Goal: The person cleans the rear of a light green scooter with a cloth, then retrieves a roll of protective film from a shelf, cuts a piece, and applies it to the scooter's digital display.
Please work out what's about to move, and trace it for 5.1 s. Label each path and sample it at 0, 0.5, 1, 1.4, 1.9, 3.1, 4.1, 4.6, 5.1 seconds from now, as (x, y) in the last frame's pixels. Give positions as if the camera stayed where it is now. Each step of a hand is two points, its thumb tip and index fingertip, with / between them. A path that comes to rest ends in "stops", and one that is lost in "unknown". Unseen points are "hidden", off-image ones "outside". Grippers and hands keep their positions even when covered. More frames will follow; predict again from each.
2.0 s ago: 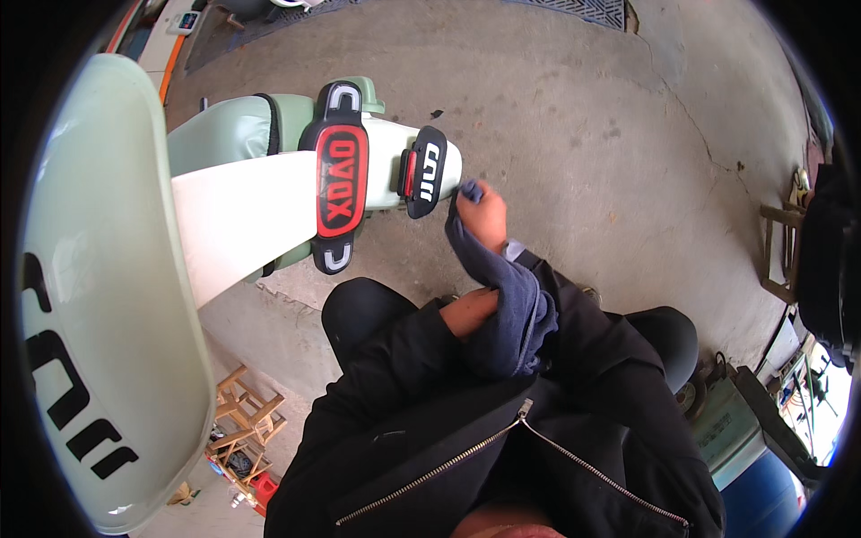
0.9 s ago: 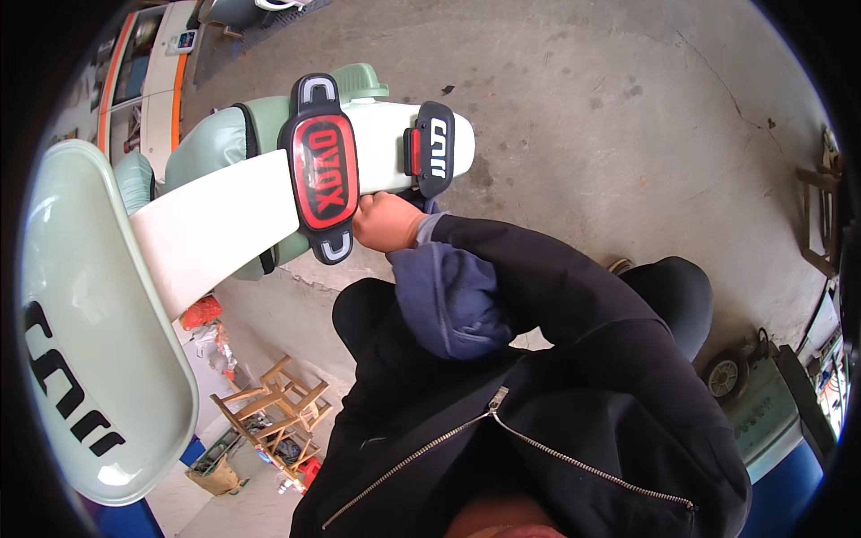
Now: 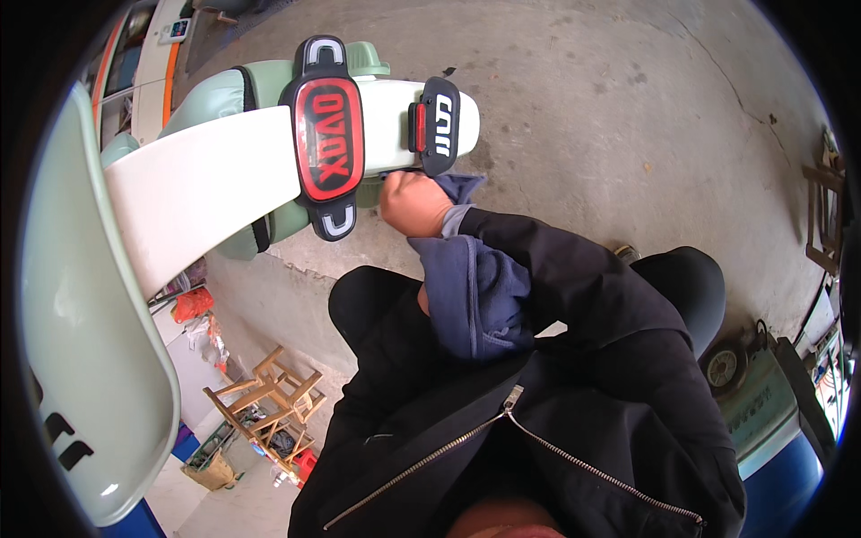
dark blue cloth: (476, 293) (478, 311) (465, 292) (461, 287) (501, 238) (532, 272) (487, 270) (502, 267) (540, 293)
left hand: (499, 299)/(503, 303) (494, 307)/(501, 310) (484, 294)/(494, 295) (494, 282)/(504, 281) (521, 251)/(535, 249) (549, 274)/(566, 273) (527, 310)/(527, 267) (520, 299)/(526, 266) (556, 332)/(577, 311)
right hand: (397, 201)/(403, 191) (384, 207)/(384, 203) (340, 156)/(333, 143) (340, 159)/(326, 139) (465, 97)/(457, 71) (414, 185)/(401, 168) (388, 211)/(388, 200) (433, 203)/(440, 197) (481, 264)/(477, 264)

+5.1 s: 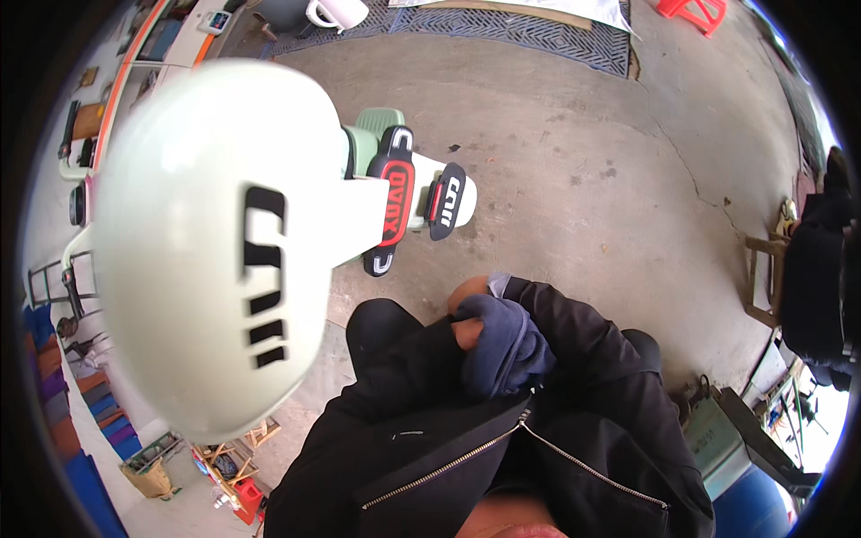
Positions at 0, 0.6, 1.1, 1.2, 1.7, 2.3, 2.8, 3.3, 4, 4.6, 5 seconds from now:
dark blue cloth: (504, 343) (509, 482) outside outside outside outside outside outside outside hidden outside
left hand: (518, 368)/(535, 355) (500, 506)/(524, 480) outside outside outside outside unknown
right hand: (456, 317)/(452, 317) (534, 393)/(540, 386) (497, 459)/(484, 455) (489, 478)/(464, 484) outside/(443, 534) outside outside outside outside outside outside

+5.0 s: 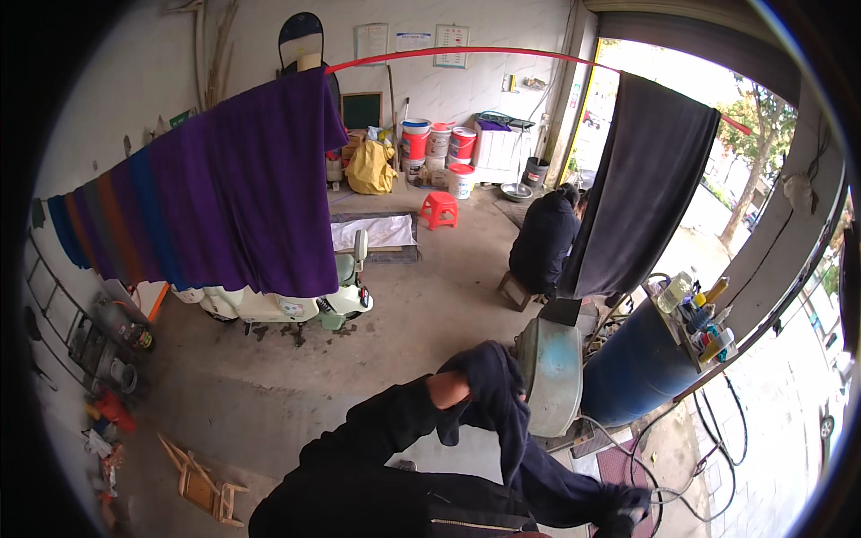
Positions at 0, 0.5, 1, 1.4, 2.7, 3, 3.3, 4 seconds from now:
dark blue cloth: (511, 430) (457, 157) (412, 140) (429, 164) (407, 202) (403, 167) (380, 188) (447, 227)
left hand: (500, 383)/(524, 382) (364, 230)/(390, 201) (411, 317)/(427, 321) (391, 173)/(396, 160) (320, 57)/(326, 63) (320, 127)/(314, 129) (371, 277)/(377, 267) (441, 360)/(445, 352)
right hand: (630, 493)/(633, 495) (638, 108)/(633, 83) (484, 165)/(492, 165) (433, 130)/(444, 140) unknown

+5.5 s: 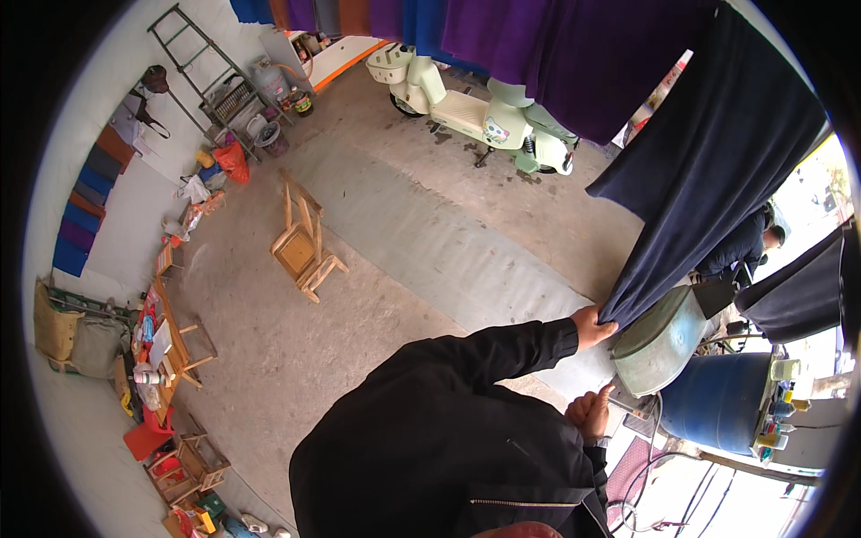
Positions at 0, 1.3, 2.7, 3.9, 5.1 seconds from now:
dark blue cloth: (706, 161) (706, 207) (702, 221) (709, 224) (816, 370)
left hand: (614, 325)/(613, 316) (630, 357)/(636, 321) (649, 321)/(647, 312) (628, 349)/(633, 322) outside
right hand: (612, 387)/(590, 414) (648, 360)/(643, 346) (576, 390)/(570, 410) (656, 342)/(659, 331) outside

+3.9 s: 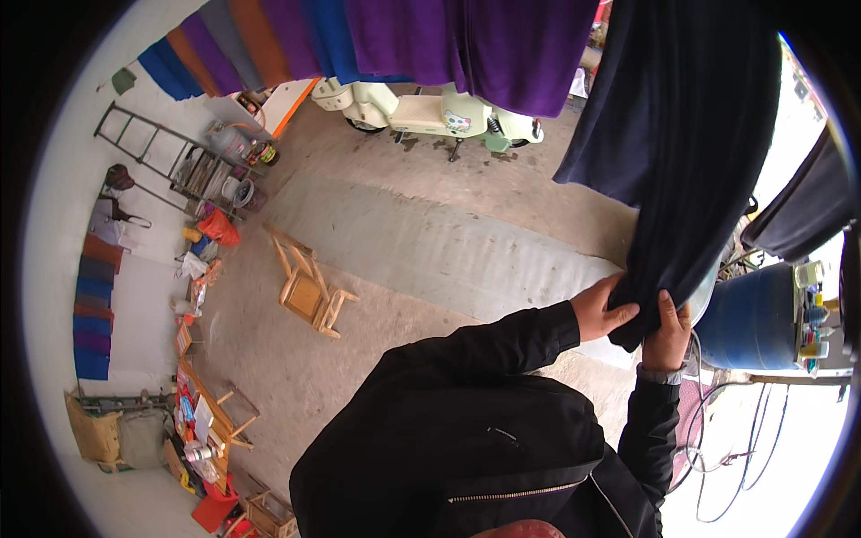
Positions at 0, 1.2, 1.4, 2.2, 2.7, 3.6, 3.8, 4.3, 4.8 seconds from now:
dark blue cloth: (686, 155) (839, 280) hidden hidden hidden hidden hidden hidden hidden
left hand: (637, 310)/(637, 279) (682, 516)/(661, 521) outside outside outside unknown
right hand: (665, 293)/(666, 280) (669, 508)/(671, 507) (673, 525)/(672, 526) outside unknown

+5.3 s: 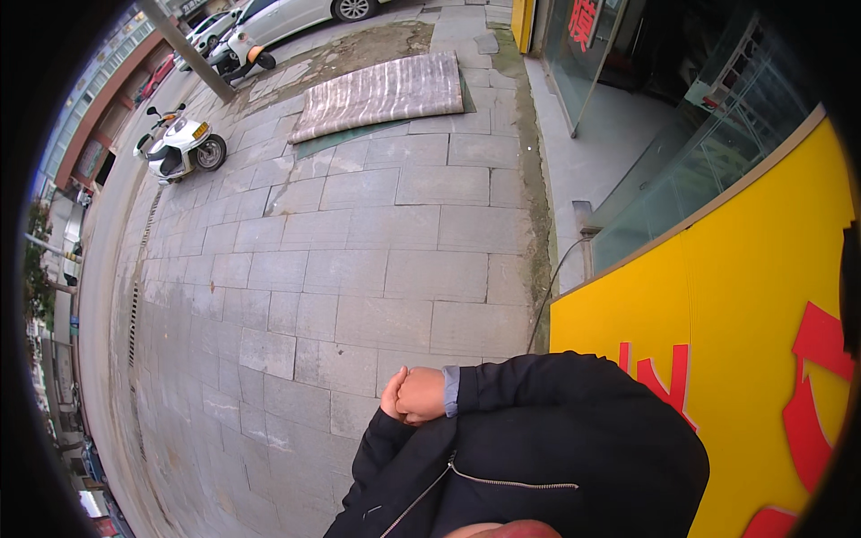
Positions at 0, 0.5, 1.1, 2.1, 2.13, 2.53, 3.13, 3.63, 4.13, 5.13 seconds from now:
left hand: (398, 371)/(416, 381) (448, 207)/(458, 219) (539, 96)/(539, 103) (686, 92)/(683, 90) (690, 95)/(687, 93) (718, 119)/(717, 119) (764, 154)/(763, 155) (785, 176)/(784, 177) (797, 193)/(797, 194) (806, 189)/(806, 190)
right hand: (411, 418)/(414, 412) (428, 233)/(437, 228) (508, 78)/(519, 79) (666, 52)/(669, 56) (671, 55)/(673, 59) (723, 82)/(723, 83) (768, 120)/(767, 123) (791, 152)/(790, 154) (804, 173)/(804, 175) (813, 200)/(812, 200)

